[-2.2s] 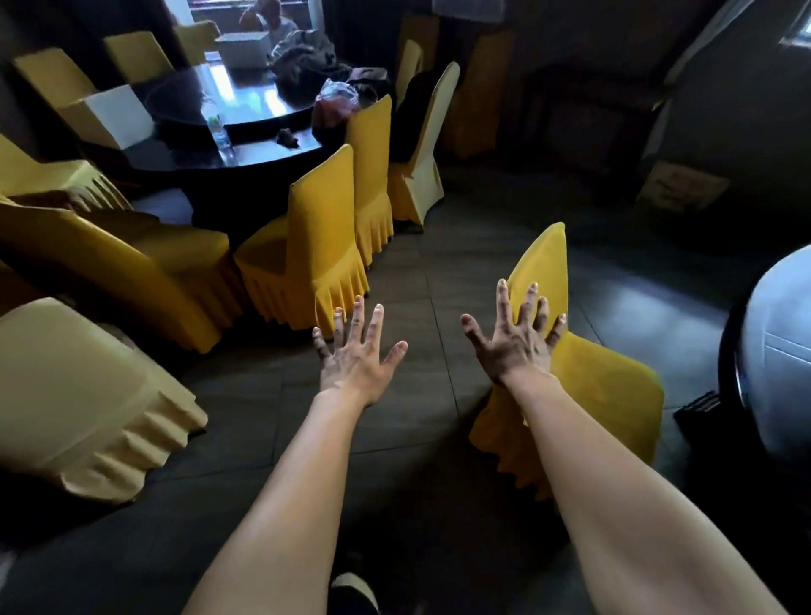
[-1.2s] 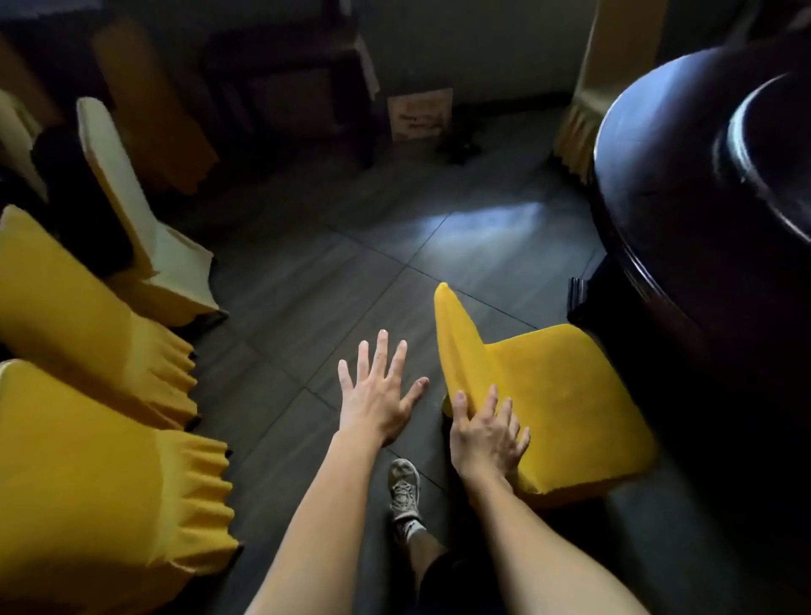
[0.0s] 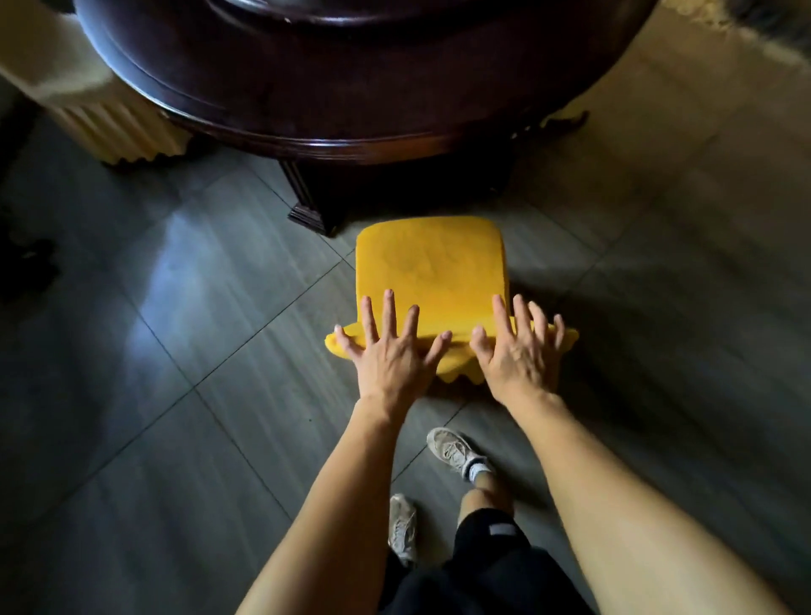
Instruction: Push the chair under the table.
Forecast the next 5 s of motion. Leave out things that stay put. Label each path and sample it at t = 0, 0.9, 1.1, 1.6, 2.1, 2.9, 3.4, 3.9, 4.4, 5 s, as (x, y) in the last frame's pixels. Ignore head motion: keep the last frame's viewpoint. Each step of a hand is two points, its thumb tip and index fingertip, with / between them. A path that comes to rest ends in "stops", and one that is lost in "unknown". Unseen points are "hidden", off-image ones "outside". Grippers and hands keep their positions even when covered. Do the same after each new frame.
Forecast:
yellow covered chair: (437, 304) (432, 309) (432, 307) (430, 286) (424, 249) (426, 215) (431, 210) (419, 277) stops
left hand: (449, 330)/(415, 306) (447, 349)/(420, 319) (449, 344)/(416, 309) (443, 295)/(413, 268) (436, 227)/(407, 206) (423, 125)/(396, 116) (438, 113)/(408, 105) (344, 128)/(310, 114) (70, 147)/(4, 126) outside
right hand: (480, 325)/(499, 300) (470, 345)/(479, 305) (467, 344)/(476, 301) (460, 296)/(469, 257) (452, 225)/(461, 190) (436, 125)/(448, 94) (452, 112)/(458, 87) (388, 110)/(390, 72) (111, 112)/(101, 53) outside

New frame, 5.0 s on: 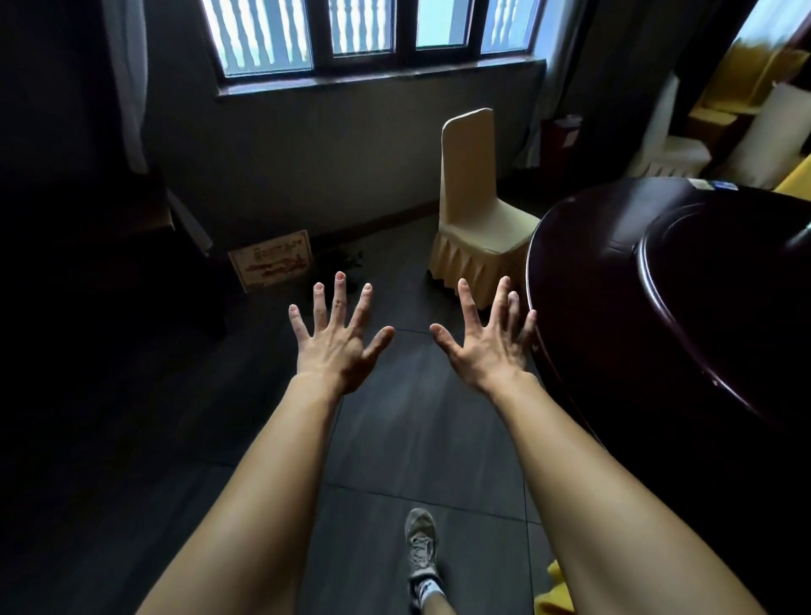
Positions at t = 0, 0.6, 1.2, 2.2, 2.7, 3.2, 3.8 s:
left hand: (388, 328)/(364, 284) (394, 206)/(375, 180) (361, 136)/(349, 118) (373, 86)/(365, 78) (391, 76)/(386, 71) (414, 66)/(415, 57) (474, 75)/(482, 70)
right hand: (435, 324)/(467, 280) (432, 189)/(455, 162) (391, 130)/(413, 117) (398, 83)/(414, 79) (419, 84)/(435, 82) (439, 75)/(456, 71) (491, 89)/(508, 92)

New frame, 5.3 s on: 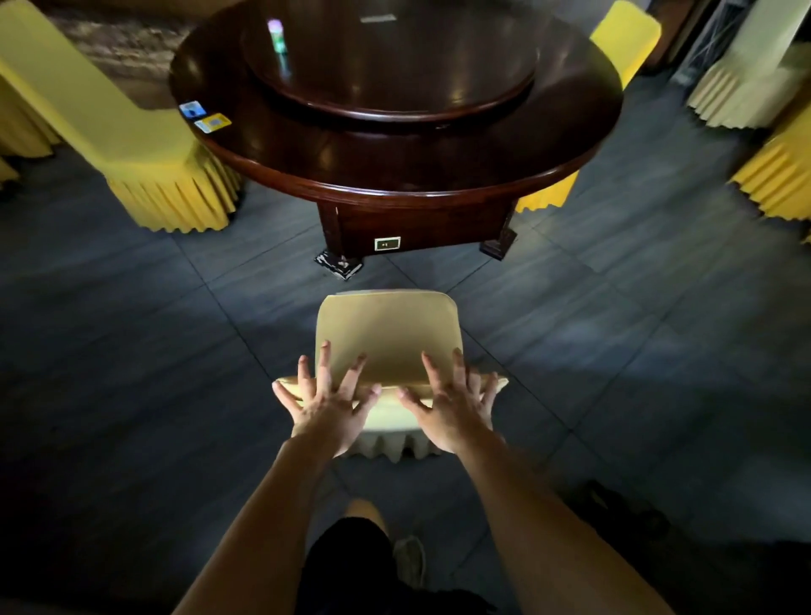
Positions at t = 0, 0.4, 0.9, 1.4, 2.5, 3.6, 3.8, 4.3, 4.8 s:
cream covered chair: (390, 374) (398, 342) (405, 294) (407, 270) (417, 258) (377, 297) (377, 297) (377, 297) hidden
left hand: (377, 386)/(362, 355) (385, 329)/(371, 304) (399, 253)/(387, 239) (405, 203)/(393, 194) (406, 193)/(393, 173) (228, 142)/(183, 119) (174, 165)/(119, 147) outside outside
right hand: (402, 388)/(428, 350) (404, 331)/(432, 303) (418, 253)/(441, 230) (422, 204)/(442, 182) (421, 195)/(443, 172) (246, 115)/(257, 76) (189, 127)/(194, 86) (19, 178)/(17, 131) outside

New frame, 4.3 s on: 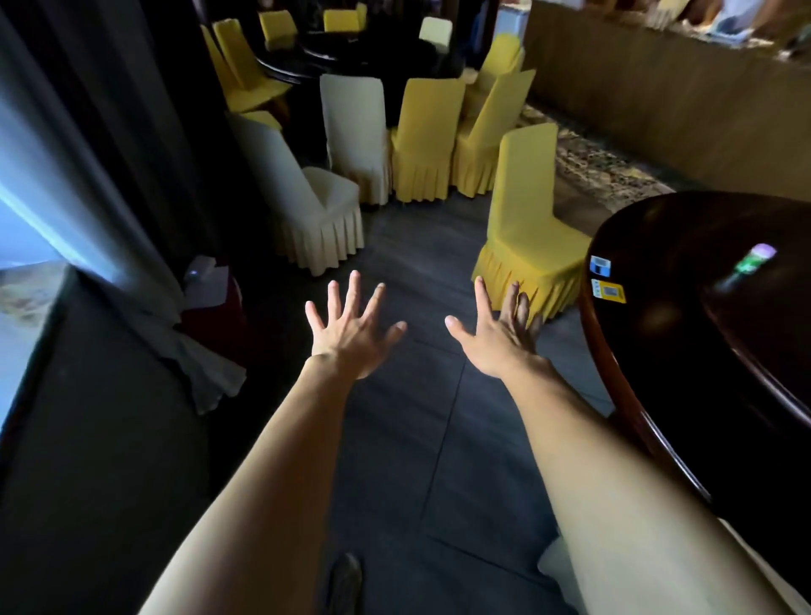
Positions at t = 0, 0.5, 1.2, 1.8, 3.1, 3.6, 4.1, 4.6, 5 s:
left hand: (403, 322)/(379, 282) (353, 235)/(337, 207) (399, 146)/(385, 132) (413, 112)/(406, 99) (461, 75)/(455, 70) (491, 67)/(492, 63) (546, 83)/(556, 79) (561, 110)/(577, 113) (542, 126)/(556, 134)
right hand: (449, 314)/(481, 277) (400, 235)/(431, 207) (437, 147)/(462, 130) (448, 117)/(469, 106) (499, 84)/(516, 80) (517, 74)/(535, 76) (560, 100)/(578, 102) (561, 122)/(572, 130) (541, 125)/(543, 135)

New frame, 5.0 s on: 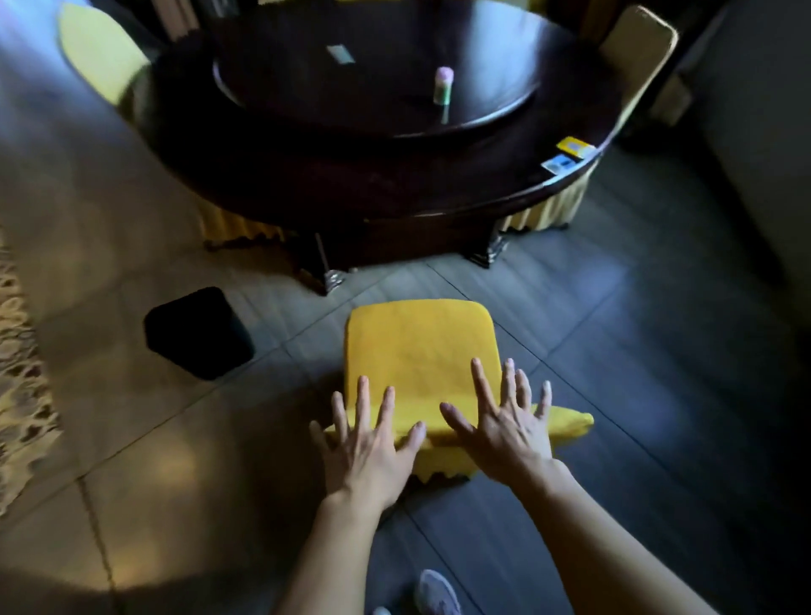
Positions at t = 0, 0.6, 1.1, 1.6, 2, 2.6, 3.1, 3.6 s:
yellow covered chair: (428, 396) (439, 419) (448, 414) (444, 367) (436, 320) (419, 258) (416, 232) (422, 217)
left hand: (421, 422)/(391, 382) (454, 444)/(412, 391) (451, 433)/(411, 391) (444, 366)/(411, 342) (434, 314)/(406, 299) (415, 235)/(393, 233) (414, 200)/(394, 202) (417, 182)/(393, 184)
right hand: (446, 402)/(479, 355) (462, 429)/(490, 375) (466, 432)/(488, 376) (458, 366)/(481, 320) (448, 312)/(467, 275) (426, 235)/(447, 211) (422, 199)/(443, 181) (425, 181)/(442, 170)

